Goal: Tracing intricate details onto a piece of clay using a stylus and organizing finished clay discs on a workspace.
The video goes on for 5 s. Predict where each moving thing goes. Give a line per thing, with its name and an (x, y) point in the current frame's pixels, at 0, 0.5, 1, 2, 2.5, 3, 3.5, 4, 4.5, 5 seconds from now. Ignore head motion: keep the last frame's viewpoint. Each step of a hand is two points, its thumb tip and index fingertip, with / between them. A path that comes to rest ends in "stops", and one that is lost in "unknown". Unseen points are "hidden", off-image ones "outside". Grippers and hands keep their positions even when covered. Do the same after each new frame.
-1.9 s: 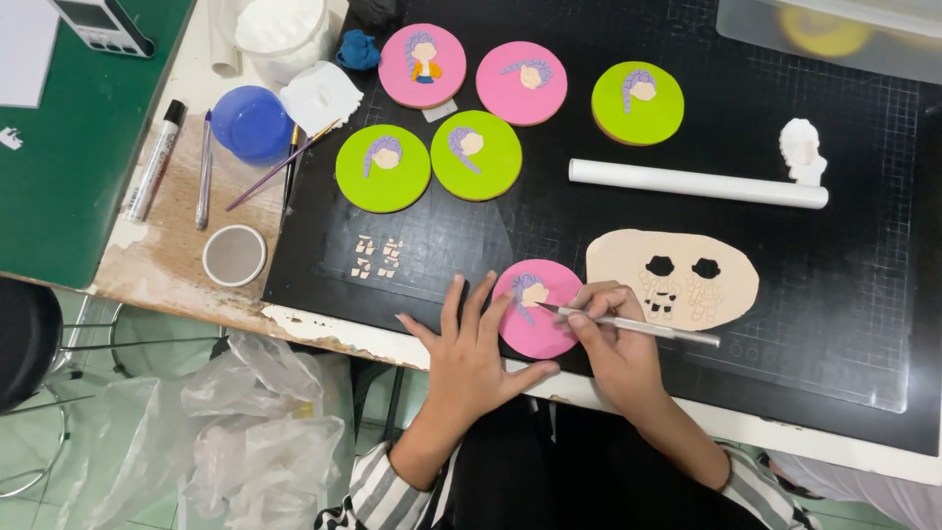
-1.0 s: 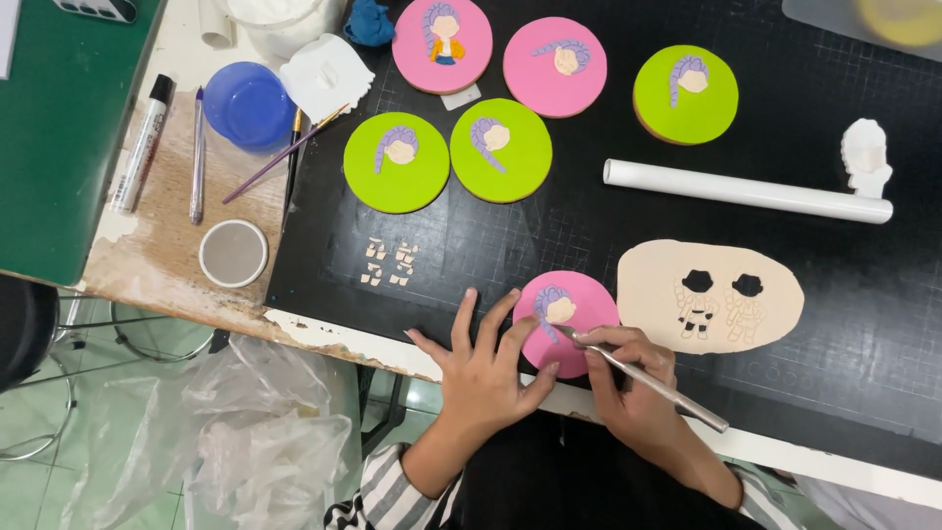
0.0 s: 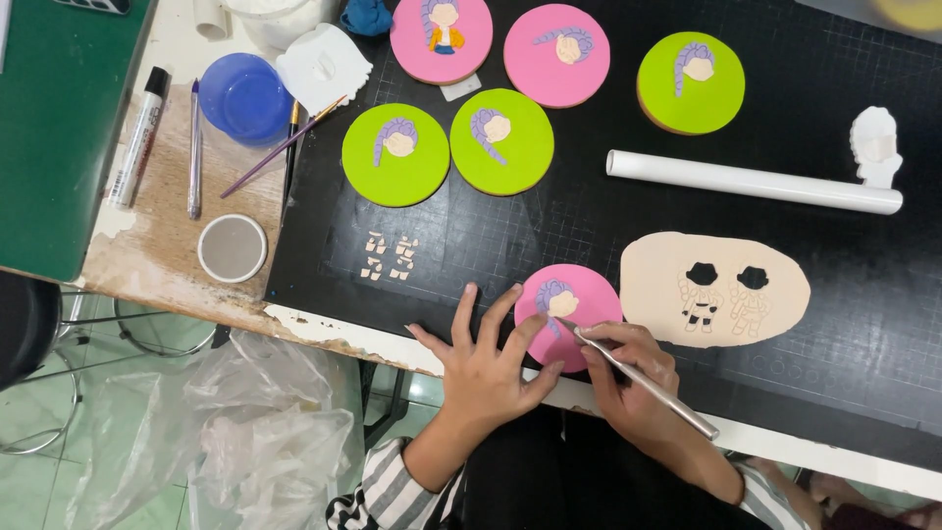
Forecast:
silver craft knife: (642, 380) (646, 382) (641, 382) (700, 364) (772, 378) (933, 414) (918, 399) (913, 398) (909, 392) (859, 410)
pink disc with purple-haired face: (568, 317) (568, 317) (568, 317) (564, 320) (564, 320) (556, 303) (552, 296) (675, 80) outside outside
left hand: (558, 356)/(543, 316) (557, 356)/(541, 316) (556, 356)/(541, 316) (575, 364)/(556, 340) (534, 390)/(523, 360) (581, 361)/(587, 283) (582, 348)/(588, 247) (695, 131)/outside (677, 11)/outside (799, 407)/(810, 356)
right hand: (586, 352)/(606, 360) (591, 353)/(612, 368) (589, 353)/(608, 360) (643, 355)/(667, 346) (732, 368)/(751, 362) (891, 381)/(925, 380) (874, 369)/(911, 373) (873, 372)/(899, 372) (879, 374)/(899, 372) (815, 390)/(838, 395)

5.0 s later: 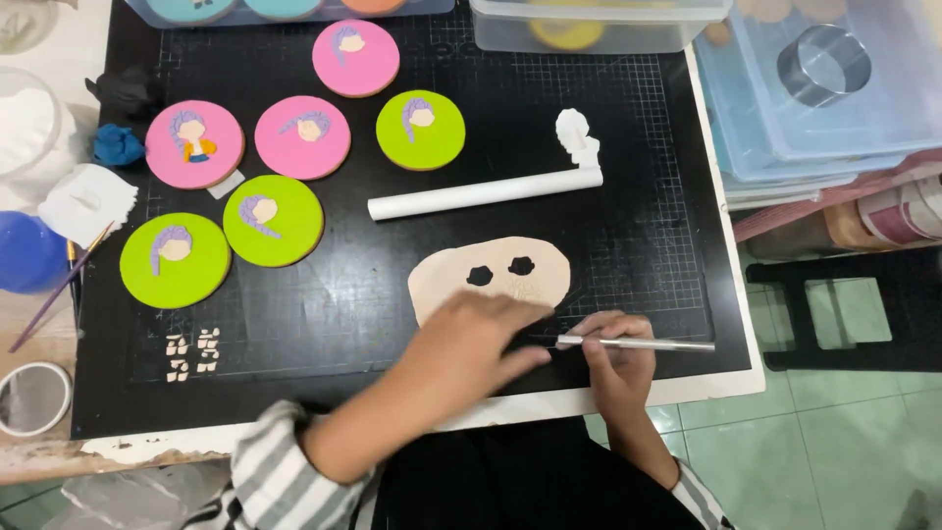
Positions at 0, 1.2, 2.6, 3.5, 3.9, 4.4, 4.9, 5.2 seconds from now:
silver craft knife: (624, 342) (625, 291) (613, 284) (613, 290) (608, 295) (605, 296) stops
left hand: (545, 357)/(549, 313) (488, 412)/(478, 414) (482, 405)/(473, 412) stops
right hand: (589, 337)/(610, 336) (583, 287)/(602, 283) (573, 290)/(613, 244) (578, 291)/(600, 266) (583, 294)/(588, 264) (583, 295)/(583, 279) (581, 295)/(586, 281) (587, 300)/(575, 285)

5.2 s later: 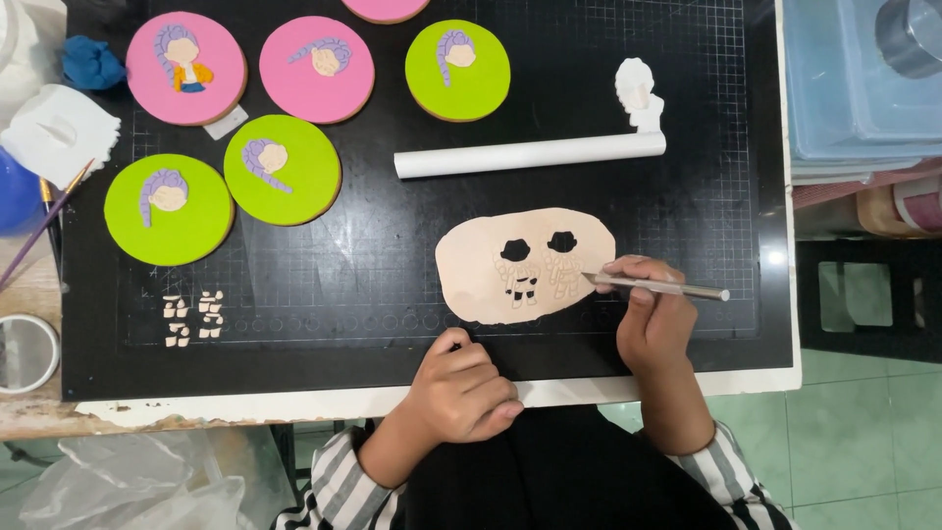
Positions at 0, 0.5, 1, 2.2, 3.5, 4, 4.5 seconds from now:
silver craft knife: (655, 286) (655, 288) (656, 290) (655, 291) (638, 268) (639, 259) (641, 251)
right hand: (640, 288)/(626, 269) (637, 286)/(635, 270) (635, 289)/(631, 270) (633, 285)/(642, 278) (606, 271)/(616, 252) (610, 264)/(625, 246) (614, 257)/(631, 242)

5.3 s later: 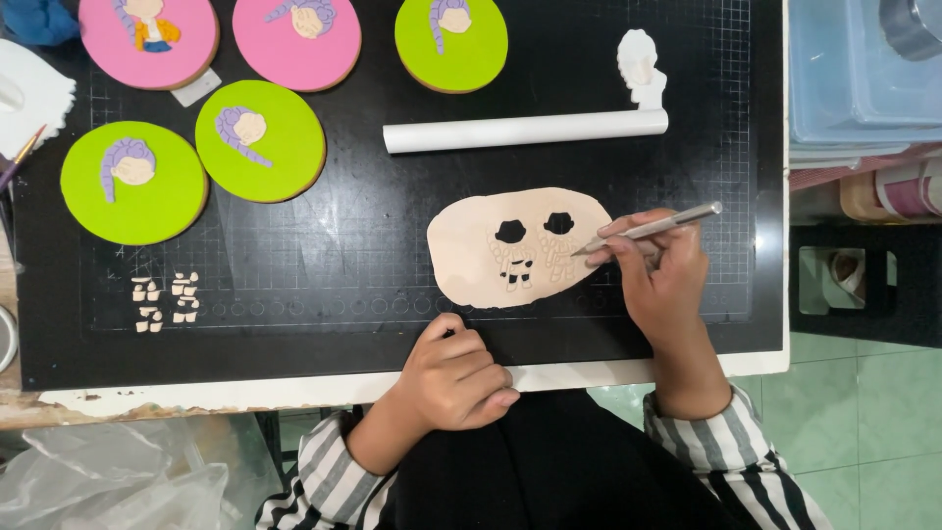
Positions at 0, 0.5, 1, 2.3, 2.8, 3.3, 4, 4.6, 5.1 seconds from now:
silver craft knife: (646, 230) (650, 230) (652, 239) (664, 270) (667, 281) (676, 274) (681, 265) (685, 257) (691, 256)
left hand: (516, 393)/(494, 391) (517, 395)/(495, 391) (514, 395)/(494, 390) (517, 396)/(496, 391) (515, 389)/(494, 387) (521, 388)/(500, 386) (554, 311)/(552, 279) (576, 264)/(567, 257) (558, 264)/(549, 263)
right hand: (616, 237)/(638, 223) (618, 233)/(641, 221) (617, 237)/(645, 230) (627, 257)/(650, 264) (634, 270)/(657, 273) (647, 263)/(669, 265) (656, 255)/(678, 254) (672, 244)/(691, 245) (677, 244)/(698, 245)

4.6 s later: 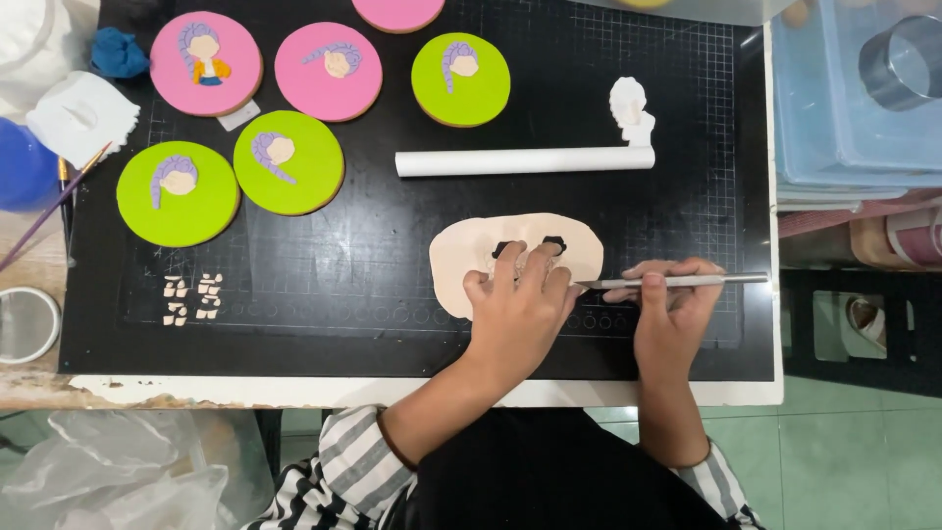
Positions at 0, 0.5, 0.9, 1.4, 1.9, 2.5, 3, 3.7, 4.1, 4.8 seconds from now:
silver craft knife: (671, 281) (677, 281) (678, 281) (677, 278) (654, 292) (643, 279) (638, 280) (631, 283) (627, 281) (618, 291)
left hand: (569, 285)/(561, 278) (551, 283)/(543, 281) (295, 297)/(280, 314) (263, 305)/(241, 322) (351, 301)/(321, 291) (530, 332)/(528, 320) (525, 334)/(525, 322) (521, 335)/(521, 323) (539, 358)/(533, 336) (550, 370)/(537, 354)
right hand: (658, 269)/(677, 271) (663, 269)/(684, 271) (665, 263)/(692, 265) (659, 259)/(685, 264) (627, 282)/(650, 281) (603, 276)/(620, 271) (597, 274)/(616, 268) (592, 277)/(609, 272) (587, 277)/(602, 270) (597, 289)/(615, 250)

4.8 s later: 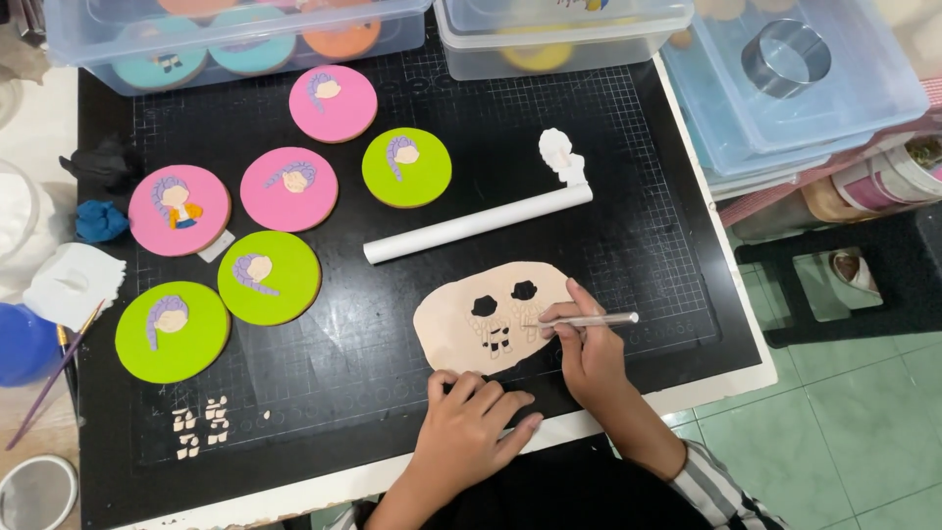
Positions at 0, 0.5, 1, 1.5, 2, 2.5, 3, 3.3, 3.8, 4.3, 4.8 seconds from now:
left hand: (539, 413)/(523, 400) (538, 414)/(521, 407) (541, 417)/(524, 406) (533, 420)/(521, 417) stops
right hand: (564, 324)/(569, 285) (567, 327)/(567, 296) (557, 329)/(558, 306) (553, 323)/(560, 300) (552, 324)/(569, 305) (567, 333)/(563, 304) (560, 333)/(562, 310) (556, 333)/(563, 313) (555, 337)/(561, 316) (554, 336)/(564, 316) (554, 338)/(568, 328)

